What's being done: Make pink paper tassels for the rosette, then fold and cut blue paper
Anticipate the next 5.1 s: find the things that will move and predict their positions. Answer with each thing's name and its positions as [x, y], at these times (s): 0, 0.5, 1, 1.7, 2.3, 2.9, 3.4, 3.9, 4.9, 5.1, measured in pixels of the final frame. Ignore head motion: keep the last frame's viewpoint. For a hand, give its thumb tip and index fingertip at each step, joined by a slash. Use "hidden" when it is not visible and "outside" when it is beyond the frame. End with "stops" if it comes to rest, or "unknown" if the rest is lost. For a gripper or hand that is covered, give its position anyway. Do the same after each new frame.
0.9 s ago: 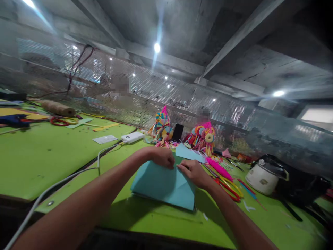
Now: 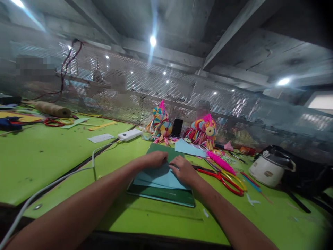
left hand: [165, 161]/[165, 162] [165, 161]/[165, 162] [166, 175]/[166, 166] [159, 173]/[160, 163] [175, 178]/[176, 177] [175, 183]/[176, 175] [174, 185]/[174, 179] [178, 186]/[178, 179] [179, 189]/[177, 186] [179, 188]/[178, 182]
right hand: [169, 167]/[169, 167] [167, 172]/[167, 170] [166, 172]/[163, 166] [171, 178]/[170, 167] [192, 173]/[188, 173] [207, 172]/[206, 171] [149, 163]/[137, 161] [153, 157]/[148, 160] [153, 162]/[143, 164] [155, 161]/[144, 156]

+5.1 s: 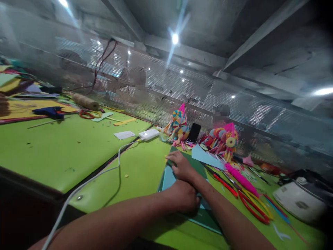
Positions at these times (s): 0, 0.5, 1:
light blue paper sheet: [183, 187] [188, 185] [191, 185]
yellow-handled scissors: [249, 192] [241, 187] [242, 188]
left hand: [200, 200]/[197, 192] [203, 200]/[203, 188] [202, 195]/[202, 175]
right hand: [175, 166]/[165, 159] [239, 182]/[231, 180] [244, 190]/[239, 187]

